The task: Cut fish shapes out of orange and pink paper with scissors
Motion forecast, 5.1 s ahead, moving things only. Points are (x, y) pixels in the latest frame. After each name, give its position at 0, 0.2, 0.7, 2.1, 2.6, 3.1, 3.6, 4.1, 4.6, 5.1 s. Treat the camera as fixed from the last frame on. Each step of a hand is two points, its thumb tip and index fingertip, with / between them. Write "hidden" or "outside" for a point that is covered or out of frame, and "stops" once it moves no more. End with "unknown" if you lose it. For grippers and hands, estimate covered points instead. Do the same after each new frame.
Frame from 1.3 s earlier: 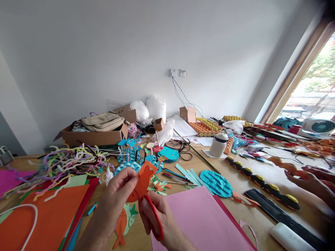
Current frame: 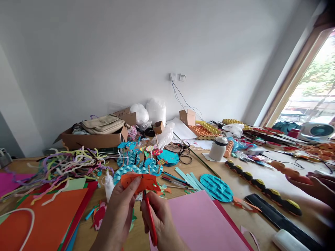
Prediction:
orange paper fish: (140, 183) (138, 184) (139, 185) (136, 184) (131, 182) (128, 180) (113, 176) (108, 179) (112, 178) (120, 179)
red-handled scissors: (149, 211) (148, 212) (149, 208) (150, 209) (149, 210) (150, 211) (163, 198) (151, 220) (163, 205) (163, 186)
orange paper offcut: hidden hidden hidden hidden hidden (142, 194) (147, 224) (143, 221) (158, 200) (159, 191)
pink paper sheet with fish drawings: (196, 227) (196, 227) (196, 227) (196, 227) (196, 227) (196, 227) (196, 227) (196, 227) (198, 248) outside
dark red paper sheet: (230, 221) (230, 221) (230, 221) (230, 221) (230, 221) (230, 221) (230, 221) (230, 221) (246, 250) (210, 209)
left hand: (143, 176)/(139, 176) (142, 176)/(136, 176) (143, 178)/(138, 179) (141, 177)/(137, 178) (137, 176)/(135, 178) (134, 175)/(134, 178) (122, 173)/(121, 177) (118, 176)/(118, 179) (121, 176)/(121, 180) (129, 178)/(128, 180)
right hand: (141, 198)/(147, 214) (139, 198)/(145, 216) (140, 197)/(145, 219) (140, 202)/(147, 218) (139, 199)/(145, 218) (138, 199)/(144, 219) (154, 198)/(159, 207) (150, 219)/(151, 211) (160, 203)/(160, 202) (159, 192)/(158, 186)

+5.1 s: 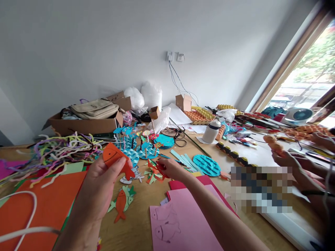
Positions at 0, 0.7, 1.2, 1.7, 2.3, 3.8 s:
orange paper fish: (117, 160) (125, 162) (120, 161) (122, 162) (132, 168) (131, 168)
red-handled scissors: (160, 166) (153, 159) (154, 169) (170, 204) (151, 162) (153, 193)
pink paper sheet with fish drawings: (193, 220) (202, 212) (194, 207) stops
dark red paper sheet: (202, 181) (209, 181) (201, 180) stops
left hand: (127, 158)/(126, 160) (136, 158)/(134, 157) (129, 156)/(126, 158) (129, 155)/(127, 161) (139, 161)/(138, 167) (136, 161)/(136, 165)
right hand: (156, 171)/(155, 166) (133, 165)/(141, 160) (150, 172)/(153, 174) (172, 207)/(171, 208) (143, 166)/(146, 164) (141, 186)/(150, 197)

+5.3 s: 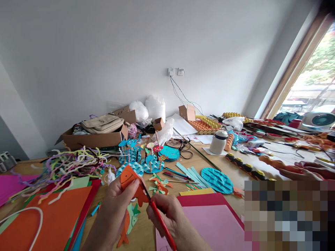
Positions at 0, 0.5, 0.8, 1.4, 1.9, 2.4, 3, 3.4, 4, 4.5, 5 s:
left hand: (140, 178)/(140, 179) (141, 178)/(142, 184) (141, 179)/(142, 183) (141, 180)/(143, 183) (141, 179)/(142, 185) (142, 179)/(144, 181) (143, 180)/(144, 180) (142, 179)/(145, 179) (142, 181)/(145, 176) (142, 180)/(145, 179) (141, 179)/(146, 171)

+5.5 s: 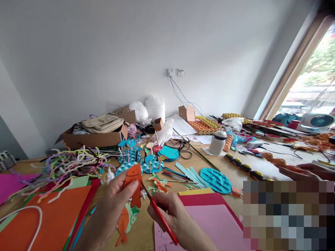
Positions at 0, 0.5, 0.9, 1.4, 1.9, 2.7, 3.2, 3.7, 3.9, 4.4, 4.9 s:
orange paper fish: (134, 183) (134, 184) (134, 183) (135, 183) (137, 187) (140, 189) stops
left hand: (141, 179)/(145, 172) (140, 180)/(145, 173) (141, 180)/(145, 171) (140, 178)/(144, 171) (143, 177)/(142, 175) (144, 178)/(143, 183) stops
right hand: (150, 209)/(160, 218) (150, 207)/(161, 217) (150, 206)/(160, 218) (151, 207)/(161, 216) (148, 206)/(155, 214) (145, 201)/(151, 214) (146, 204)/(155, 218) (148, 205)/(152, 215) (148, 207)/(152, 214) (148, 207)/(152, 215) (145, 202)/(153, 215)

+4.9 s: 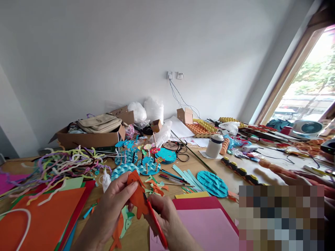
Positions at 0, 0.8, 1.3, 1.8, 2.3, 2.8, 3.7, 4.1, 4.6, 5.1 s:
orange paper fish: (137, 193) (138, 195) (137, 195) (137, 197) (138, 198) (135, 199) (137, 199) (136, 200) (136, 203) (133, 204)
left hand: (142, 182)/(139, 187) (143, 182)/(140, 186) (142, 182)/(140, 187) (143, 182)/(137, 191) (143, 183)/(137, 194) (142, 181)/(138, 190) (144, 182)/(137, 192) (143, 182)/(134, 194) (144, 183)/(137, 195) (142, 181)/(141, 189)

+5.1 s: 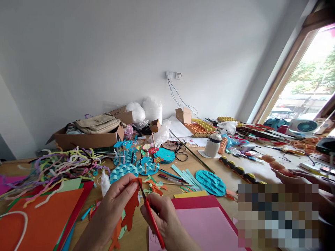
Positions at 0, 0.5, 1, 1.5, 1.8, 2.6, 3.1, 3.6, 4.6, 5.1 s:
orange paper fish: (131, 204) (136, 202) (137, 203) (133, 204) (132, 205) (124, 211) (124, 212) (123, 212) (118, 215) (113, 219)
left hand: (140, 181)/(139, 189) (142, 182)/(136, 195) (142, 181)/(136, 195) (140, 182)/(139, 192) (138, 182)/(135, 194) (139, 183)/(137, 194) (141, 184)/(138, 195) (139, 184)/(135, 195) (137, 188)/(132, 201) (133, 193)/(126, 204)
right hand: (141, 205)/(152, 217) (141, 203)/(148, 218) (142, 204)/(151, 216) (140, 206)/(151, 218) (141, 206)/(153, 217) (144, 210)/(153, 218) (144, 210)/(156, 217) (144, 211)/(156, 218) (145, 213)/(155, 222) (143, 217)/(157, 224)

